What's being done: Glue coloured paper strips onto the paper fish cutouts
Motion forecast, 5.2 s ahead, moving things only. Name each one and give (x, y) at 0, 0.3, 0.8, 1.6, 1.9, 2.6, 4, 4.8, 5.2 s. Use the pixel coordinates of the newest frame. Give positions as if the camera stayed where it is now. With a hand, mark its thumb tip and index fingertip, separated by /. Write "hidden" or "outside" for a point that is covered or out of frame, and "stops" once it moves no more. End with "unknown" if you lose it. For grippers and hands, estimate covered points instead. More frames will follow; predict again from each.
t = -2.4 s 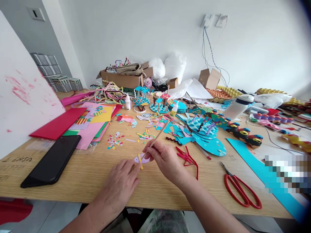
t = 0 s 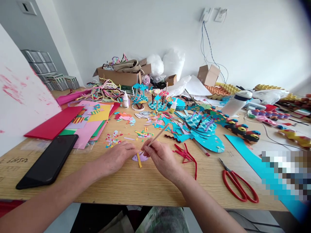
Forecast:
wooden stick: (155, 138) (150, 139) (148, 146) (152, 149) (150, 150) (154, 164) (223, 175) (218, 168) (218, 168)
left hand: (136, 154)/(141, 157) (137, 153)/(141, 157) (135, 156)/(139, 160) (135, 157)/(138, 160) (136, 156)/(140, 158) (132, 152)/(138, 158) (136, 132)/(138, 133) (136, 128)/(138, 130) (135, 126)/(140, 127)
right hand: (146, 147)/(143, 151) (142, 147)/(140, 151) (142, 152)/(139, 157) (144, 154)/(140, 159) (142, 152)/(138, 157) (144, 163)/(139, 168) (208, 163)/(196, 161) (176, 152)/(171, 155) (147, 136)/(144, 137)

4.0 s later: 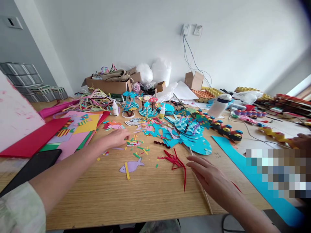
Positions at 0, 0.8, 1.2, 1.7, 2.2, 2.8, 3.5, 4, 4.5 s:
wooden stick: (200, 181) (193, 175) stops
green paper strip: hidden hidden (126, 142) (126, 142) (130, 138) (134, 144) (134, 158) (134, 160) (133, 164)
left hand: (125, 141)/(128, 141) (125, 137)/(127, 138) (124, 135)/(129, 135) (118, 140)/(125, 139) (125, 137)/(125, 138) (130, 142)/(128, 141) (134, 151)/(135, 152) (138, 153)/(133, 162) (130, 160)/(129, 161)
right hand: (194, 167)/(184, 166) (164, 159)/(160, 162) (136, 144)/(133, 145) (129, 144)/(129, 143) (136, 141)/(135, 143) (140, 148)/(139, 148) (138, 163)/(137, 166) (137, 169)/(134, 169) (136, 171)/(135, 175)

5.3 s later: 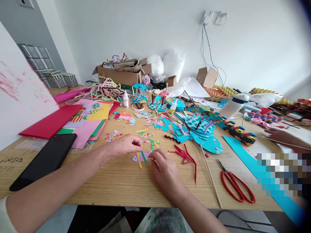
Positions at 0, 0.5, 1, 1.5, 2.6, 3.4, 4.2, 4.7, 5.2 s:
wooden stick: (210, 173) (210, 173) (210, 173) (210, 173) (210, 173) (210, 173) (211, 174) (198, 193) (206, 209)
left hand: (142, 150)/(140, 152) (143, 152)/(140, 155) (140, 152)/(140, 154) (140, 150)/(139, 154) (140, 150)/(139, 153) (139, 150)/(139, 153) (148, 153)/(147, 158) (180, 182)/(180, 180) (163, 173)/(165, 181)
right hand: (153, 159)/(147, 159) (148, 163)/(146, 167) (145, 165)/(146, 169) (144, 165)/(145, 169) (144, 164)/(145, 168) (143, 166)/(144, 170) (208, 167)/(206, 165) (192, 188)/(191, 190) (171, 183)/(164, 175)

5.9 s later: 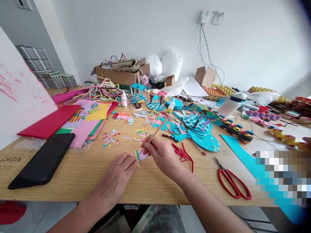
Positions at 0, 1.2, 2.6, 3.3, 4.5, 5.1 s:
wooden stick: (153, 137) (139, 131) (153, 137) (149, 136) (152, 144) (149, 147)
left hand: (132, 167)/(138, 162) (135, 167)/(140, 164) (129, 151)/(139, 149) (133, 150)/(139, 151) (129, 151)/(139, 151) (129, 150)/(139, 151)
right hand: (145, 144)/(143, 148) (137, 141)/(137, 145) (144, 145)/(142, 150) (141, 145)/(139, 149) (142, 152)/(139, 156) (142, 152)/(137, 156)

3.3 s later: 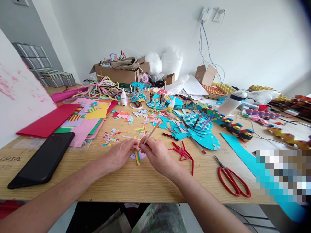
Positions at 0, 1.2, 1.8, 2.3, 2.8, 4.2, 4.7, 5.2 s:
wooden stick: (150, 135) (153, 143) (149, 146) (151, 146) (152, 148) (155, 158) (173, 181) (214, 170)
left hand: (133, 149)/(139, 150) (130, 150)/(139, 150) (130, 149)/(139, 150) (129, 149)/(139, 150) (128, 150)/(139, 151) (132, 151)/(139, 152) (128, 151)/(139, 150) (129, 136)/(134, 135)
right hand: (141, 144)/(139, 148) (142, 151)/(139, 155) (142, 151)/(137, 155) (143, 152)/(138, 157) (144, 155)/(140, 160) (145, 161)/(140, 165) (154, 169)/(146, 172) (213, 163)/(197, 156)

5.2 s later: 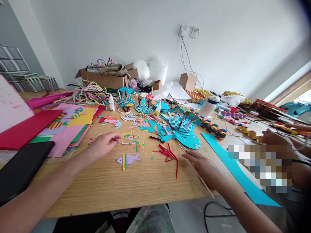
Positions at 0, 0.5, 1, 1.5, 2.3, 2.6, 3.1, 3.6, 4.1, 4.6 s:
thin yellow paper strip: hidden hidden hidden hidden (135, 129) (133, 132) (137, 147) (134, 154) (129, 159) (128, 160)
left hand: (116, 141)/(121, 140) (125, 142)/(125, 143) (119, 134)/(124, 134) (122, 133)/(124, 134) (127, 130)/(128, 132) (130, 131)/(131, 133) (134, 138)/(131, 140) (135, 150)/(132, 151) (128, 152)/(126, 155) (127, 152)/(126, 156)
right hand: (194, 161)/(181, 156) (190, 156)/(179, 153) (152, 144)/(150, 145) (141, 132)/(139, 134) (138, 131)/(136, 127) (141, 129)/(137, 132) (140, 151)/(141, 154) (141, 161)/(135, 161) (133, 167)/(131, 170) (131, 167)/(130, 170)

